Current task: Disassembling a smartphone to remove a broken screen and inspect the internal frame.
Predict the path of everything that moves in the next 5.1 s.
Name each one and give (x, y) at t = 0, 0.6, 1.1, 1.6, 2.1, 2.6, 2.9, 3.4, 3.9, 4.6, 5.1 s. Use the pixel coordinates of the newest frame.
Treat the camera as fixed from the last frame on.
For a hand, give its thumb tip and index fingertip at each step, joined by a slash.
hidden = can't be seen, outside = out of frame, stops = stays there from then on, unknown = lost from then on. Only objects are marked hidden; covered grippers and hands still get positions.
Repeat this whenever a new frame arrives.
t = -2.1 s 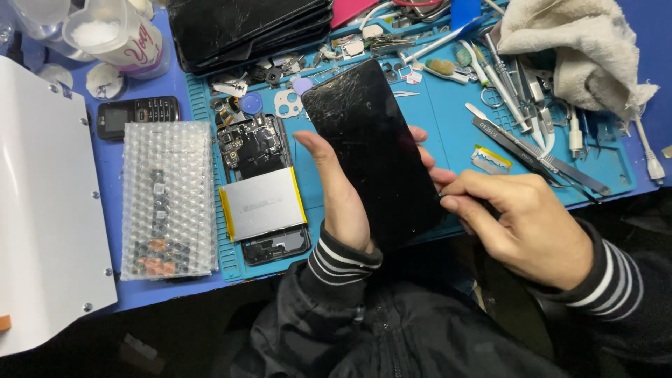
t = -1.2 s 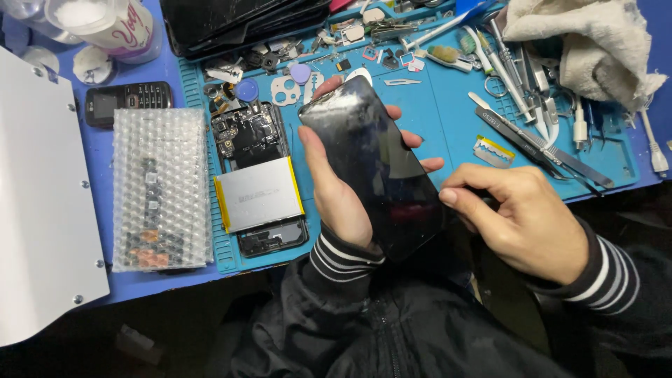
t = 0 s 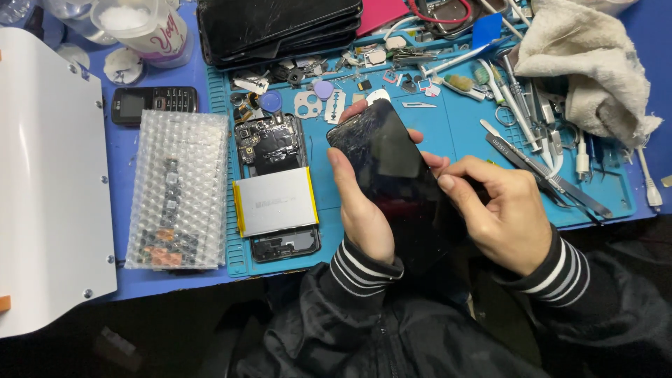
cracked phone screen with orange flex cable: (397, 184) (407, 189) (406, 189) (412, 195) (415, 201) (417, 198) (410, 197) (422, 201) (422, 202) (413, 205) (410, 205)
small black pry tool: (472, 187) (470, 168) (466, 155) (472, 162) (476, 146) (471, 133) (462, 138) (477, 140) (481, 147) (462, 136) (465, 131)
left hand: (327, 152)/(363, 99) (347, 144)/(389, 103) (345, 147)/(384, 104) (350, 147)/(391, 109) (366, 145)/(409, 110) (363, 146)/(406, 111) (349, 146)/(392, 111) (365, 148)/(410, 113) (369, 147)/(414, 116) (353, 149)/(397, 112) (349, 151)/(395, 113)
right hand: (447, 183)/(440, 189) (442, 166)/(438, 171) (438, 149)/(436, 155) (444, 160)/(439, 168) (448, 151)/(440, 159) (441, 133)/(436, 143) (440, 136)/(427, 147) (457, 147)/(445, 159) (456, 149)/(443, 148) (437, 141)/(424, 147) (437, 135)/(429, 152)

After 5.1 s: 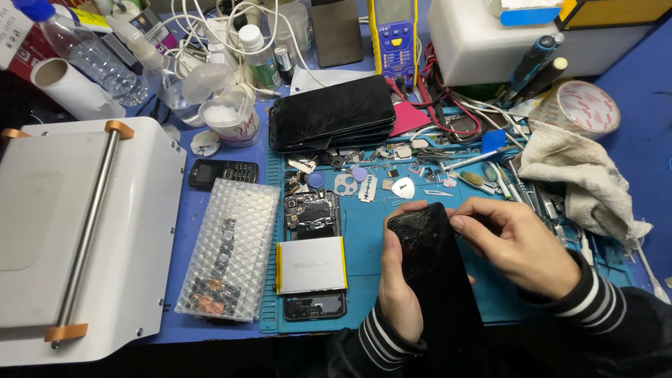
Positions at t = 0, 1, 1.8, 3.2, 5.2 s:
cracked phone screen with orange flex cable: (437, 281) (440, 277) (450, 283) (433, 277) (563, 254)
small black pry tool: (483, 223) (484, 220) (498, 213) (486, 249) hidden
left hand: (387, 230)/(424, 204) (393, 231)/(427, 203) (410, 229)/(448, 209) (384, 232)/(410, 206) (514, 313)/(468, 213)
right hand: (459, 223)/(453, 237) (459, 221)/(451, 224) (476, 217)/(472, 226) (467, 254)/(465, 269) (654, 225)/(669, 221)

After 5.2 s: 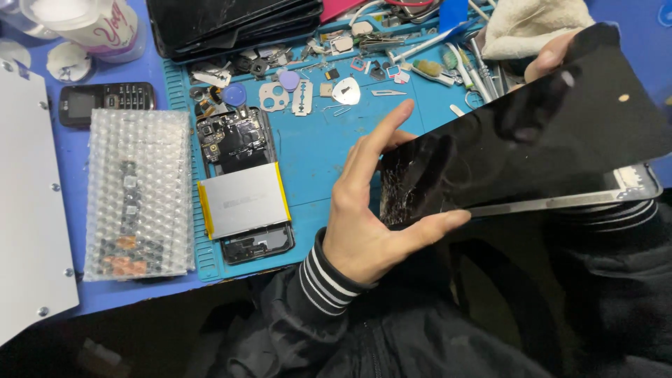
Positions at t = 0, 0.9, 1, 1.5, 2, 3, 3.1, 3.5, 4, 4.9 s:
cracked phone screen with orange flex cable: (520, 142) (298, 78) (295, 79) (296, 86) (300, 94) (299, 100) (305, 109) (305, 134) (339, 143) (315, 160)
phone middle frame: (567, 195) (356, 108) (360, 111) (355, 111) (355, 116) (354, 113) (355, 113) (379, 125) (425, 106) (491, 97)
left hand: (462, 223)/(407, 107) (309, 151)/(376, 126) (310, 154)/(383, 134) (314, 148)/(388, 137) (321, 159)/(389, 146) (319, 152)/(376, 124) (338, 156)/(372, 133) (366, 170)/(328, 112) (388, 191)/(311, 103) (408, 191)/(308, 113)
right hand: (620, 91)/(639, 83) (498, 130)/(484, 104) (496, 131)/(483, 95) (406, 193)/(412, 139) (426, 181)/(430, 151) (421, 167)/(433, 158) (432, 160)/(442, 155) (446, 158)/(451, 157) (447, 179)/(452, 180) (454, 194)/(464, 71)

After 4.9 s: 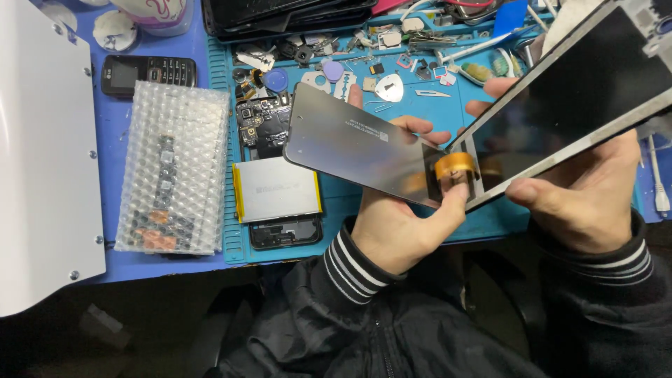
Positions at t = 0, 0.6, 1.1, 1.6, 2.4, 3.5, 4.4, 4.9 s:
cracked phone screen with orange flex cable: (362, 145) (330, 158) (324, 158) (308, 145) (313, 181) (350, 166) (400, 185) (412, 196)
phone middle frame: (567, 100) (559, 137) (596, 144) (541, 143) (474, 175) (350, 194) stops
left hand: (457, 189)/(361, 95) (397, 168)/(323, 99) (397, 162)/(327, 99) (314, 121)/(325, 87) (287, 183)/(357, 128) (291, 166)/(396, 126) (386, 184)/(451, 181) (422, 220)/(458, 206)
right hand: (505, 198)/(540, 69) (501, 207)/(533, 108) (478, 213)/(513, 103) (476, 212)/(493, 167) (547, 158)/(455, 161) (446, 220)/(474, 145) (400, 174)/(429, 87) (431, 185)/(438, 89)

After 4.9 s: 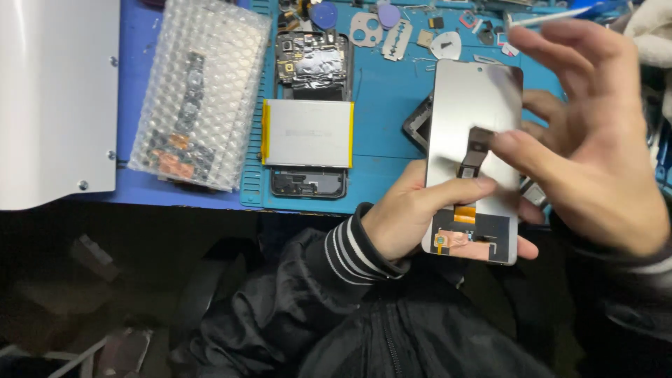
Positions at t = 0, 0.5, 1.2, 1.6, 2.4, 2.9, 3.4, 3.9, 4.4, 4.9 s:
cracked phone screen with orange flex cable: (475, 161) (457, 134) (446, 132) (427, 137) (419, 186) (428, 184) (538, 170) (532, 181) (518, 165) (270, 107)
bubble-wrapped replacement screen: (202, 94) (202, 94) (202, 94) (202, 94) (202, 94) (202, 94) (198, 62) (206, 68) (130, 31) (111, 24)
left hand: (483, 186)/(523, 180) (463, 165)/(486, 163) (453, 164)/(495, 165) (404, 129)/(417, 166) (399, 145)/(397, 198) (417, 144)/(399, 207) (213, 85)/(143, 9) (232, 105)/(162, 9) (146, 24)/outside outside
right hand: (500, 151)/(554, 32) (495, 221)/(566, 74) (488, 135)/(484, 80) (476, 130)/(470, 84) (444, 171)/(437, 89) (437, 178)/(441, 97) (546, 146)/(573, 83) (538, 159)/(568, 99) (524, 154)/(533, 102) (272, 102)/outside

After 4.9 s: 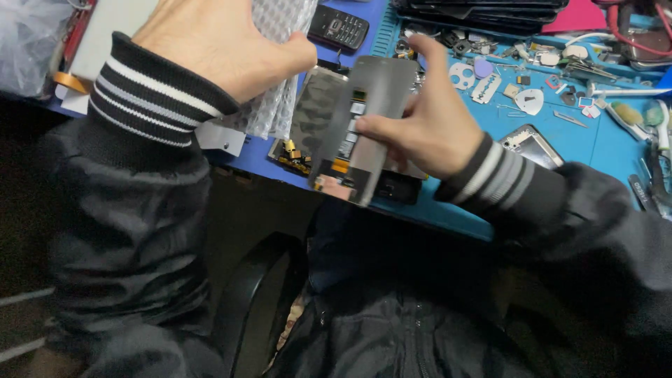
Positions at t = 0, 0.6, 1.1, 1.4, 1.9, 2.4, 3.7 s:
cracked phone screen with orange flex cable: (362, 131) (311, 109) hidden hidden hidden hidden hidden
phone middle frame: (530, 150) (530, 150) (530, 150) (530, 150) (530, 150) (636, 165) (620, 158)
bubble-wrapped replacement screen: (271, 53) (257, 66) (305, 80) (306, 93) (356, 103) stops
left hand: (300, 38)/(245, 32) (271, 63)/(224, 19) (319, 98)/(268, 0) (330, 106)/(291, 33) (421, 219)/(436, 207) (485, 296)/(505, 282) (599, 266)/(609, 195)
right hand: (367, 127)/(406, 40) (318, 95)/(337, 65) (536, 153)/(559, 96) outside (575, 258)/(665, 188) (574, 259)/(632, 204) outside

